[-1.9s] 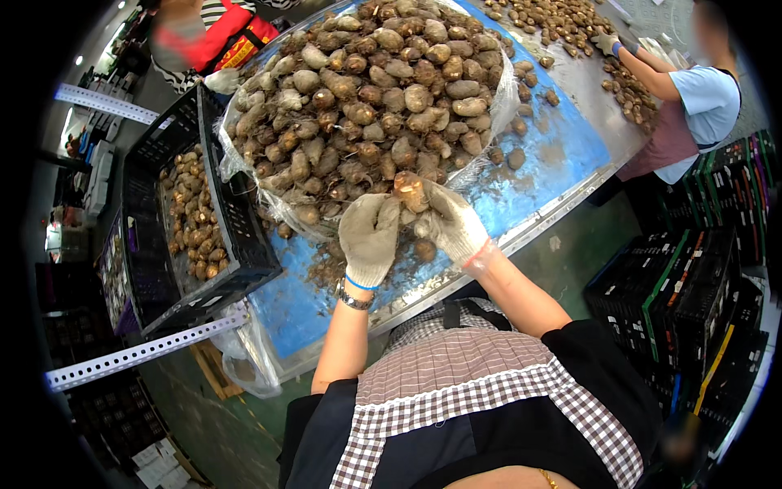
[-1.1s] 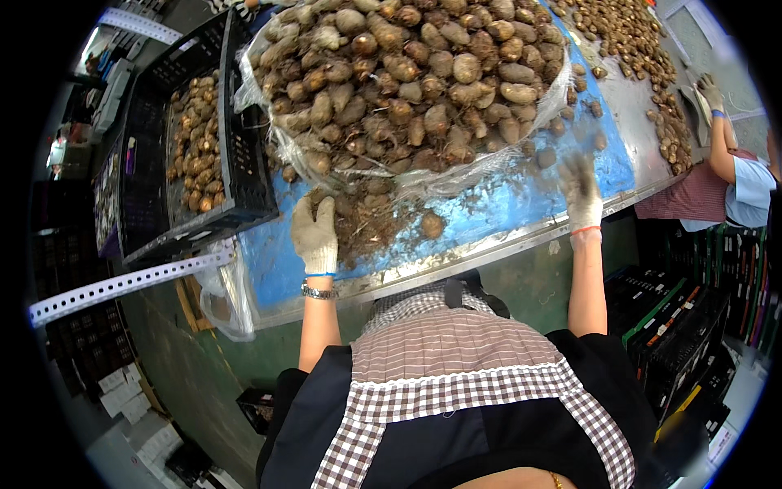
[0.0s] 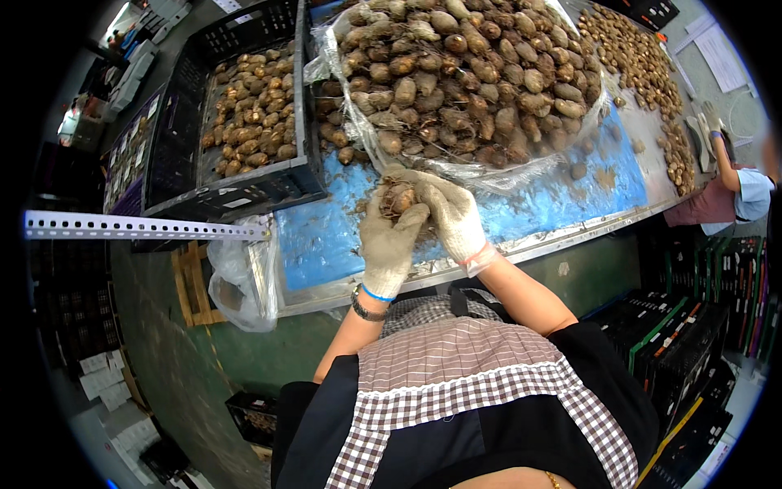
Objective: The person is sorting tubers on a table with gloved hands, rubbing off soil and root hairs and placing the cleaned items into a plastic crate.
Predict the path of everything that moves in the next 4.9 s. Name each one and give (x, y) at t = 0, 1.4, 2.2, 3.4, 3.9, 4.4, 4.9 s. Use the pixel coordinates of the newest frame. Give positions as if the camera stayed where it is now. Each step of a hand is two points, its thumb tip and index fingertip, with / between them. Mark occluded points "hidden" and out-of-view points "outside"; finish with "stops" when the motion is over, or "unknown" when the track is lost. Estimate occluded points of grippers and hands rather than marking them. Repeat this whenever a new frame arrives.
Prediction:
round taro tuber: (400, 198) (376, 190) (385, 175) (429, 165) (440, 174) (447, 187) (453, 178)
left hand: (420, 208)/(394, 175) (383, 201)/(368, 173) (377, 181)/(376, 166) (428, 182)/(417, 160) (450, 186)/(439, 160) (460, 191)/(449, 175) (445, 178)/(435, 166)
right hand: (420, 188)/(404, 174) (385, 188)/(383, 169) (415, 162)/(409, 146) (439, 165)/(427, 151) (453, 174)/(437, 159) (451, 193)/(443, 175) (454, 188)/(452, 163)

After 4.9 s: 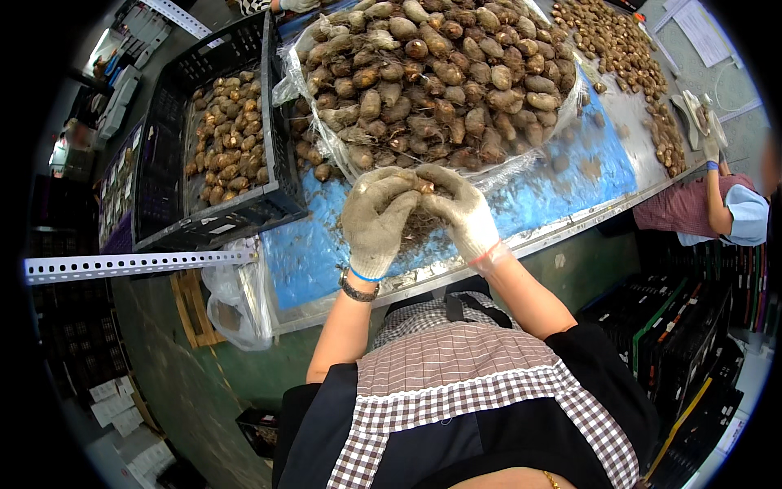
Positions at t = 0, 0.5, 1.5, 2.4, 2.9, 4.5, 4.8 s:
round taro tuber: (423, 187) (422, 189) (439, 187) (511, 160) hidden hidden hidden
left hand: (413, 189)/(403, 178) (408, 196)/(402, 173) (428, 171)/(426, 166) (360, 152)/(368, 155) (383, 206)/(375, 196) (361, 217)/(364, 204) (362, 211)/(360, 198)
right hand: (424, 198)/(422, 171) (425, 208)/(438, 154) (436, 206)/(454, 150) (520, 162)/(517, 141) (510, 178)/(503, 173) (383, 189)/(382, 185) (390, 214)/(387, 175)

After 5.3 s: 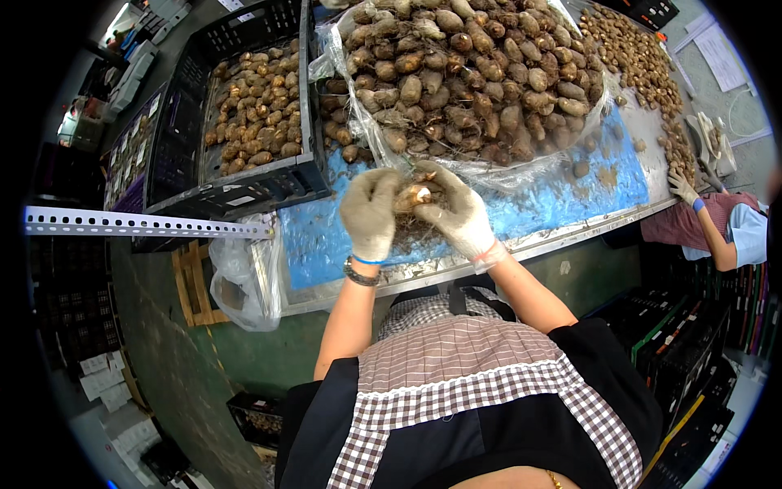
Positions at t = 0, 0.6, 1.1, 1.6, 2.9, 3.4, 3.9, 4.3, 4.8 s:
elongated taro tuber with pale tip: (413, 196) (431, 187) (430, 184) (433, 181) (455, 173) (457, 177) (471, 174) (486, 185) hidden
left hand: (389, 176)/(389, 174) (384, 164)/(385, 163) (391, 172)/(393, 170) (399, 166)/(399, 167) (407, 179)/(405, 171) (415, 164)/(420, 160) (411, 152)/(418, 148) (472, 179)/(468, 173) (395, 203)/(388, 195)
right hand: (419, 206)/(420, 164) (435, 201)/(443, 167) (435, 201)/(444, 167) (438, 199)/(447, 162) (458, 187)/(469, 146) (459, 190)/(465, 158) (471, 191)/(473, 153) (487, 199)/(492, 159) (571, 177)/(559, 177)

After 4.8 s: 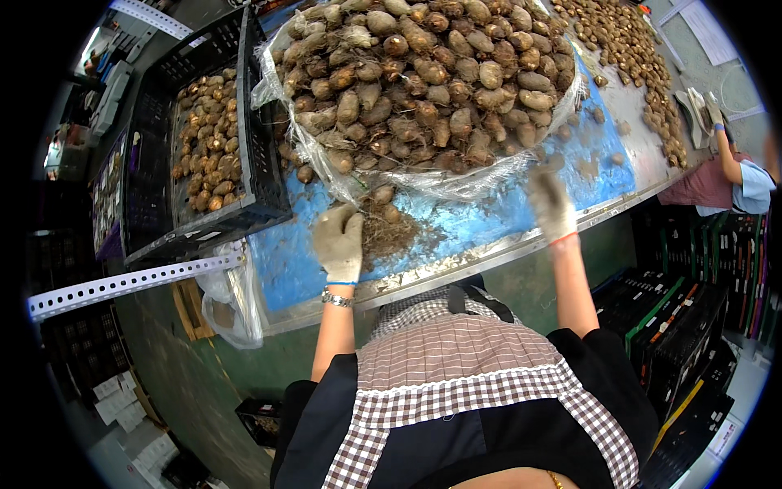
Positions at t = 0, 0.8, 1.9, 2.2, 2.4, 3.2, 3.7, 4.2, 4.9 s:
small hairy taro tuber: (390, 213) (369, 212) (366, 217) (369, 225) (365, 229) (365, 226) (358, 213) (356, 209) (341, 213)
left hand: (358, 218)/(350, 210) (368, 227)/(353, 202) (358, 224)/(359, 210) (367, 226)/(369, 211) (359, 235)/(369, 210) (366, 238)/(362, 205) (354, 220)/(352, 198) (334, 217)/(353, 201) (329, 225)/(340, 209)
right hand: (549, 175)/(536, 175) (383, 205)/(373, 200) (374, 214)/(378, 212) (374, 216)/(379, 216) (395, 203)/(403, 202) (390, 192)/(397, 189) (377, 226)/(376, 221) (363, 222)/(356, 200) (385, 232)/(380, 212)

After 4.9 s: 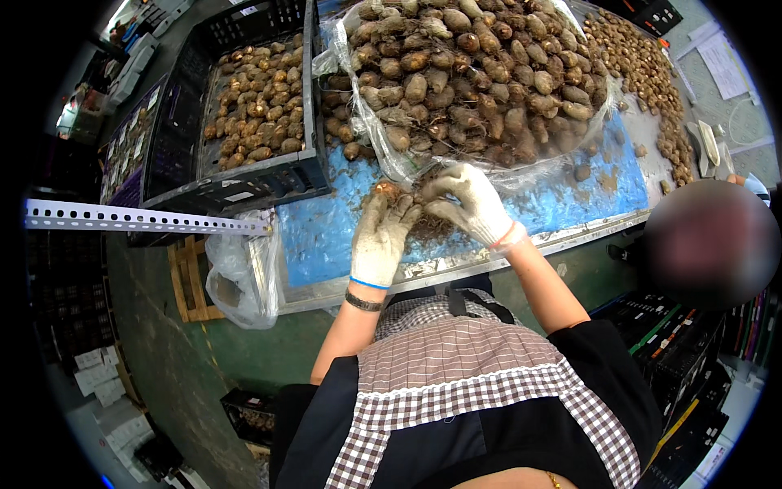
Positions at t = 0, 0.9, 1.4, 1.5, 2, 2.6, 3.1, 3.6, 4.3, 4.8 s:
small hairy taro tuber: (386, 192) (391, 191) (391, 194) (396, 195) (400, 196) (409, 200) (416, 208) (414, 206) (415, 209) (406, 209)
left hand: (372, 202)/(384, 189) (376, 198)/(390, 187) (389, 205)/(397, 188) (393, 205)/(402, 187) (406, 207)/(399, 180) (419, 211)/(403, 177) (431, 219)/(409, 189) (427, 220)/(408, 189) (424, 222)/(411, 188) (414, 222)/(399, 184)
right hand: (432, 212)/(429, 192) (406, 209)/(412, 199) (412, 205)/(403, 188) (417, 202)/(410, 191) (417, 195)/(415, 178) (437, 175)/(434, 169) (443, 182)/(442, 174) (457, 190)/(452, 178) (432, 199)/(427, 185) (423, 195)/(420, 187)

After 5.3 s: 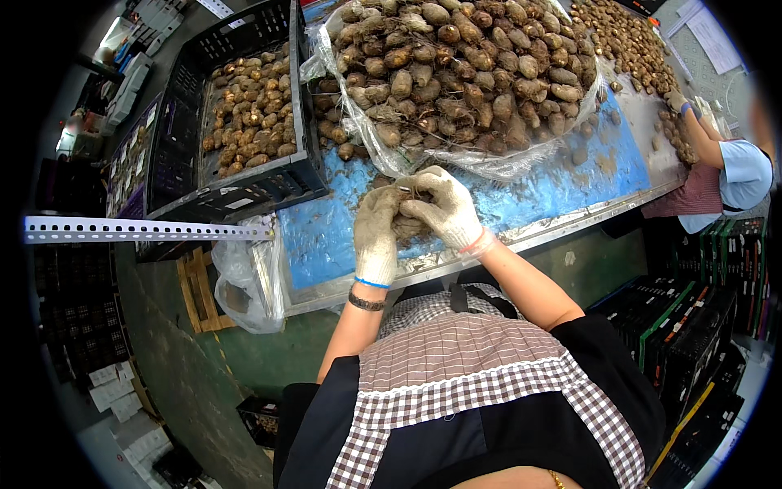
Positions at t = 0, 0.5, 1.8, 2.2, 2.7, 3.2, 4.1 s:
small hairy taro tuber: (404, 199) (395, 201) hidden (515, 168) hidden hidden hidden
small brown taro tuber: hidden hidden hidden hidden hidden (429, 192) (403, 188)
left hand: (389, 193)/(393, 186) (373, 196)/(391, 190) (506, 185)/(513, 155) (515, 180)/(522, 169) (410, 164)/(404, 153) (425, 197)/(420, 187) (387, 189)/(391, 177)
right hand: (405, 209)/(403, 190) (408, 195)/(406, 181) (519, 180)/(499, 161) (532, 171)/(513, 159) (620, 171)/(610, 159) (498, 178)/(482, 176) (410, 206)/(403, 166)

